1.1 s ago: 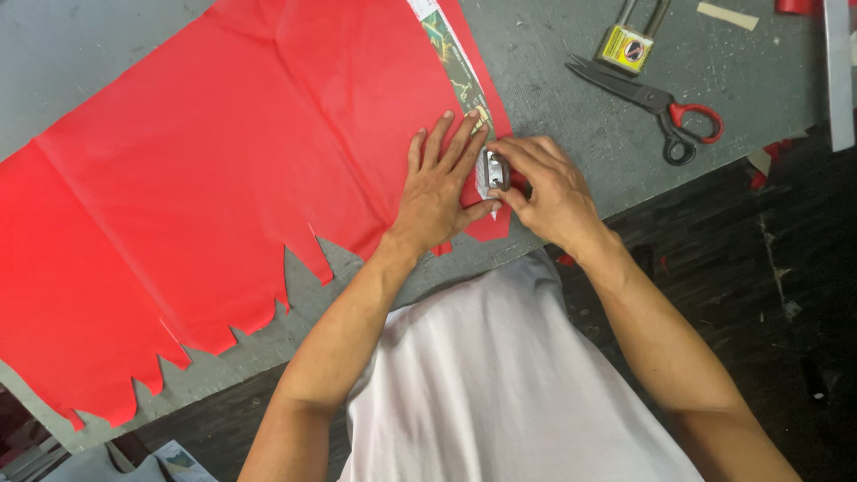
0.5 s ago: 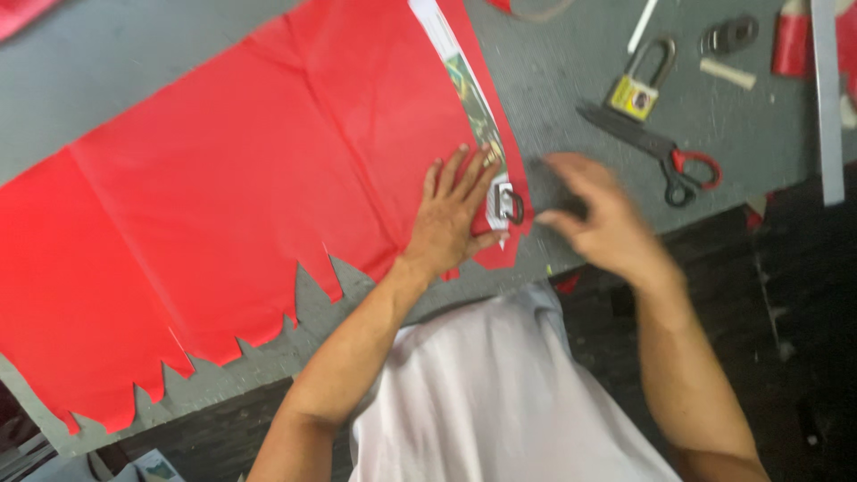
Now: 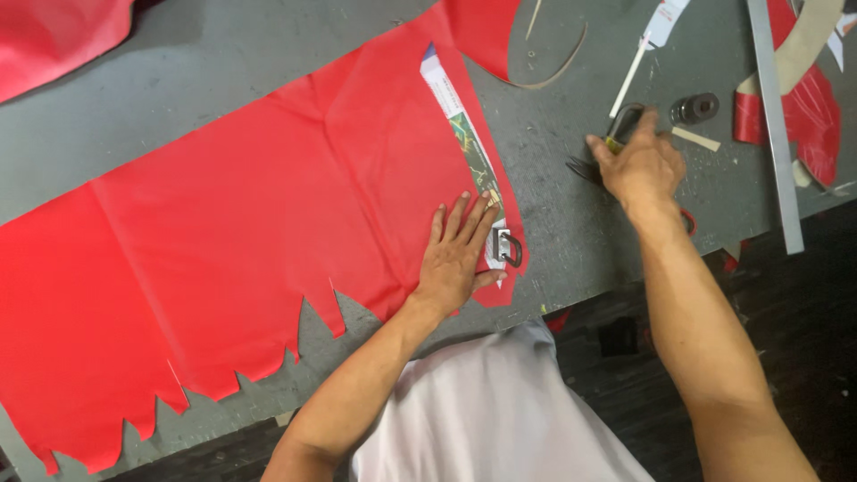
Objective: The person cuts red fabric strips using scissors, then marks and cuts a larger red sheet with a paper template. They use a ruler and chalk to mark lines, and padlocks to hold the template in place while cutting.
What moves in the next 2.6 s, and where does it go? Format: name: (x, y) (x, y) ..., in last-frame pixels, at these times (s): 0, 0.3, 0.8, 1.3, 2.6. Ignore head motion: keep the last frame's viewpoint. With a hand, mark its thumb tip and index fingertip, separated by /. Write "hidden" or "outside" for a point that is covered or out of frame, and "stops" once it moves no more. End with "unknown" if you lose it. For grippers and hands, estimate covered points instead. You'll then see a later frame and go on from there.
padlock with yellow label: (623, 130) (624, 139) (493, 149) (477, 124) (488, 127)
dark cylindrical metal weight: (694, 108) (694, 108) (694, 108) (694, 108) (580, 40)
left hand: (503, 278)/(493, 205) (503, 279)/(494, 204) (502, 276)/(495, 200) (501, 272)/(494, 198) (432, 103)/(440, 62)
right hand: (589, 146)/(655, 110) (613, 141)/(651, 109) (486, 178)/(479, 129) (467, 155)/(459, 102) (588, 67)/(601, 28)

